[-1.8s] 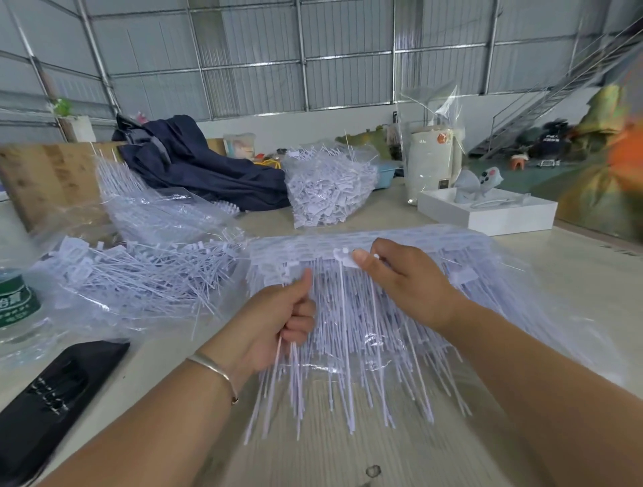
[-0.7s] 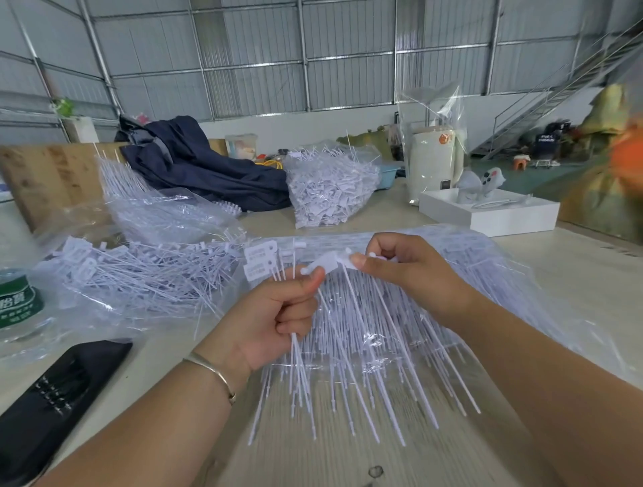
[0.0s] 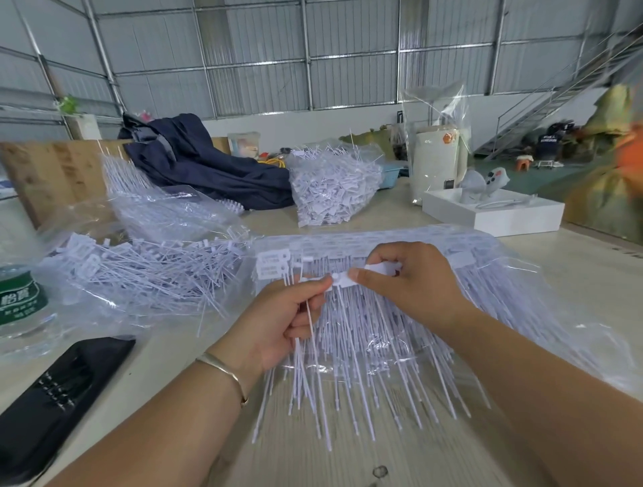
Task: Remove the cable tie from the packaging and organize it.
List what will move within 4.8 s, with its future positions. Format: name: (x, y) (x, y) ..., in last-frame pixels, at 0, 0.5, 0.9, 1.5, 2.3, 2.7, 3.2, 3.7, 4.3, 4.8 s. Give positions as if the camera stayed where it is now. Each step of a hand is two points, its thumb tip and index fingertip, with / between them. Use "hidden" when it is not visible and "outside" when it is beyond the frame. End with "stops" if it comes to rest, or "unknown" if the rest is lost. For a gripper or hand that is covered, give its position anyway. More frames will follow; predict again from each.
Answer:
bunch of separated white cable ties: (293, 316) (294, 312) (302, 320) (292, 309) (285, 304) (287, 305) (291, 304) (296, 310) (297, 312) (286, 322)
strip of joined white cable ties: (372, 286) (377, 296) (383, 321) (371, 288) (368, 287) (368, 278) (363, 276) (369, 289) (385, 309) (376, 275)
left hand: (334, 283)/(328, 289) (336, 294)/(321, 297) (342, 340)/(337, 334) (339, 301)/(328, 294) (340, 285)/(317, 296) (332, 275)/(310, 286) (334, 271)/(333, 282) (338, 283)/(331, 297) (340, 326)/(335, 324) (335, 296)/(319, 308)
right hand: (348, 266)/(369, 279) (351, 269)/(362, 283) (360, 303)/(373, 313) (361, 260)/(383, 274) (363, 265)/(371, 276) (356, 257)/(380, 267) (349, 254)/(373, 267) (352, 266)/(380, 273) (359, 296)/(379, 304) (372, 257)/(379, 261)

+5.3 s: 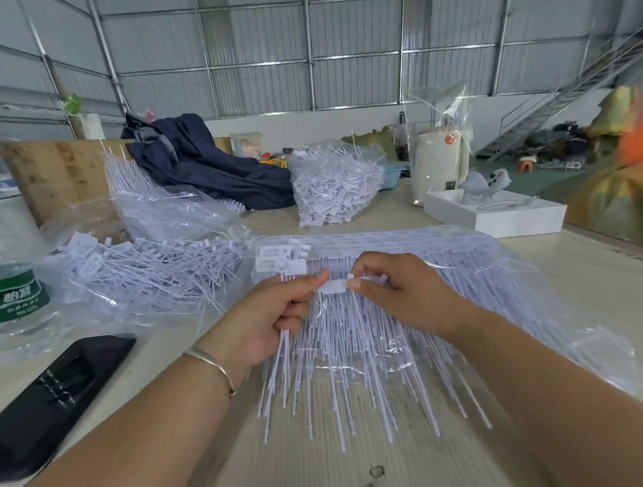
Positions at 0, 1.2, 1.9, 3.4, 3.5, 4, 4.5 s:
bunch of separated white cable ties: (285, 313) (296, 298) (298, 313) (291, 324) (292, 322) (290, 317) (310, 308)
strip of joined white cable ties: (357, 296) (356, 278) (363, 293) (370, 290) (360, 297) (352, 294) (356, 286)
left hand: (334, 275)/(320, 286) (326, 264)/(322, 268) (337, 284)/(320, 300) (325, 280)/(306, 305) (325, 277)/(315, 302) (336, 293)/(316, 294) (351, 279)/(333, 295)
right hand: (347, 279)/(359, 287) (336, 262)/(362, 279) (351, 271)/(342, 272) (377, 274)/(365, 277) (363, 283)/(353, 280) (359, 280)/(352, 268) (350, 277)/(344, 272)

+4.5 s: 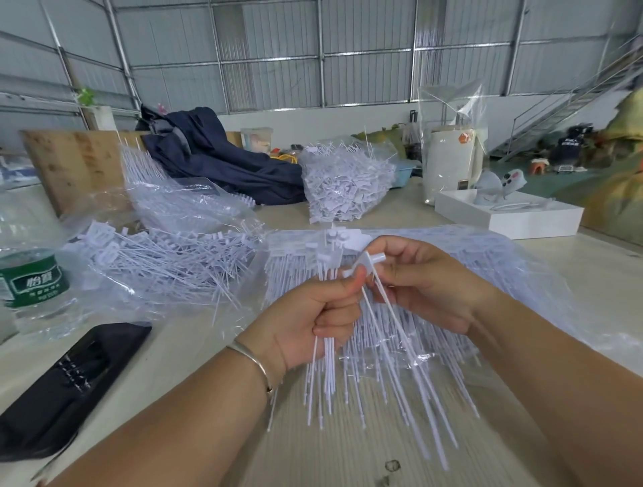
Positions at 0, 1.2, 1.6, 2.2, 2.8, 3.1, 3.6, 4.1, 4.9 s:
bunch of separated white cable ties: (328, 301) (327, 312) (310, 304) (325, 302) (319, 311) (324, 307) (332, 285) (323, 298) (311, 310)
strip of joined white cable ties: (375, 281) (368, 276) (371, 284) (371, 282) (382, 298) (397, 314) (401, 297) (399, 274) (367, 280)
left hand: (369, 274)/(351, 289) (356, 265)/(380, 292) (350, 275)/(342, 285) (357, 273)/(365, 285) (367, 287)/(360, 298) (377, 316)/(368, 319) (379, 300)/(362, 306) (371, 284)/(339, 279) (363, 267)/(358, 280)
right hand: (369, 272)/(363, 267) (351, 259)/(353, 259) (369, 265)/(388, 267) (379, 264)/(381, 281) (364, 277)/(374, 284) (374, 303)/(378, 305) (379, 285)/(386, 285) (377, 259)/(394, 266) (369, 277)/(370, 262)

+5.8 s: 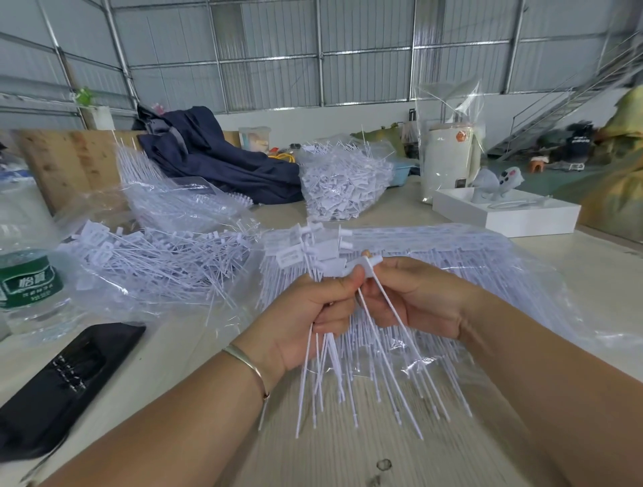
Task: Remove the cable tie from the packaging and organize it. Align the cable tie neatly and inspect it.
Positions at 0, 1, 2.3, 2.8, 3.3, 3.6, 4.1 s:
clear bag of white cable tie strips: (460, 281) (460, 281) (460, 281) (460, 281) (460, 281) (460, 281) (399, 279)
bunch of separated white cable ties: (318, 306) (306, 305) (317, 300) (263, 239) (165, 241) (162, 240) hidden
strip of joined white cable ties: (372, 279) (376, 279) (362, 254) hidden hidden hidden hidden
left hand: (365, 275)/(355, 294) (352, 270)/(331, 296) (346, 247)/(355, 280) (279, 206)/(296, 243) (194, 244)/(194, 242) (181, 233)/(188, 238) (225, 226)/(220, 215)
right hand: (347, 261)/(357, 289) (361, 264)/(363, 276) (351, 256)/(351, 261) (279, 302)/(288, 305) (252, 276)/(262, 265) (256, 287)/(296, 234) (277, 300)/(301, 233)

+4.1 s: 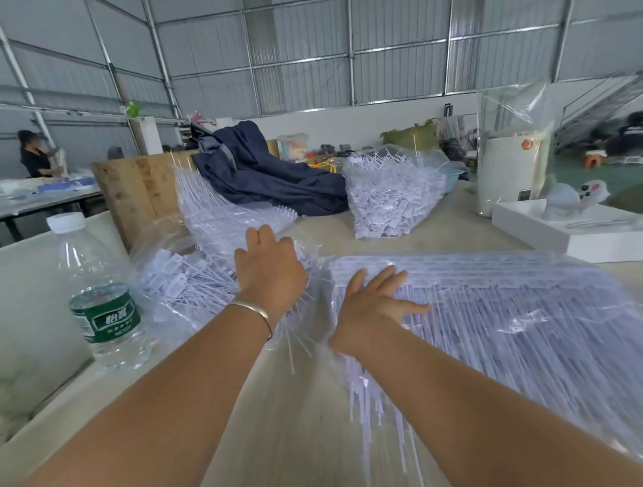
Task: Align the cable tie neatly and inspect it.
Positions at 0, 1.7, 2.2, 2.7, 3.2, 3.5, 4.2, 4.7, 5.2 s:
clear bag of white cable tie strips: (487, 326) (503, 253) (434, 164) (479, 326) (484, 316) (514, 319) (512, 318) (499, 320) (507, 319)
left hand: (290, 258)/(283, 245) (386, 221)/(399, 240) (365, 272)/(380, 330) (379, 312)/(360, 311) (409, 313)/(369, 264) (459, 407)/(463, 319) (380, 308)/(395, 298) (394, 340)/(389, 317) (396, 352)/(391, 328)
right hand: (342, 335)/(366, 263) (434, 248)/(416, 187) (538, 33)/outside (614, 318)/(613, 329) (552, 280)/(531, 241) (470, 348)/(444, 310) (485, 287)/(508, 292) (476, 346)/(476, 327) (473, 350)/(477, 337)

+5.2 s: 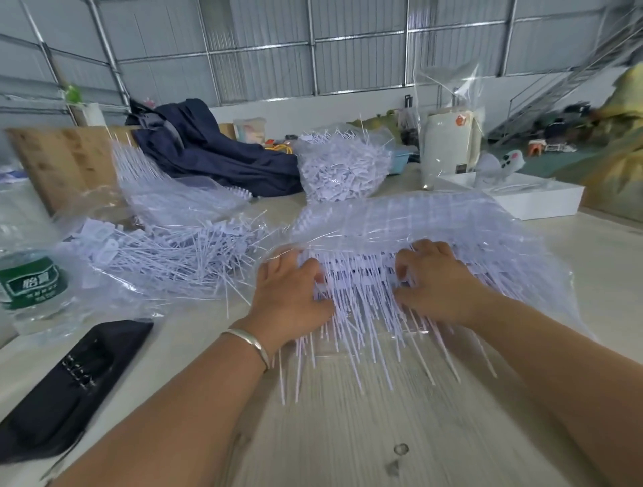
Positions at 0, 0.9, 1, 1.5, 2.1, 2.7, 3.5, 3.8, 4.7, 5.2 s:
clear bag of white cable tie strips: (422, 259) (420, 262) (419, 262) (413, 261) (405, 262) (413, 255) (399, 251) (415, 253) stops
strip of joined white cable ties: hidden (385, 293) (388, 287) (405, 296) (445, 216) (456, 88) (433, 270) (436, 275) (470, 279) (455, 277)
left hand: (329, 298)/(325, 278) (338, 277)/(330, 299) (334, 275)/(324, 281) (327, 268)/(340, 251) (324, 240)/(346, 245) (343, 292)/(350, 277) (286, 227)/(305, 243) (322, 252)/(327, 260) (357, 261)/(353, 264) (341, 267)/(346, 262)
right hand: (395, 290)/(399, 279) (396, 291)/(413, 282) (392, 286)/(414, 278) (420, 291)/(468, 276) (453, 182)/(463, 215) (474, 31)/(466, 84) (405, 251)/(450, 268) (409, 269)/(460, 268) (368, 249)/(390, 266) (370, 255)/(417, 267)

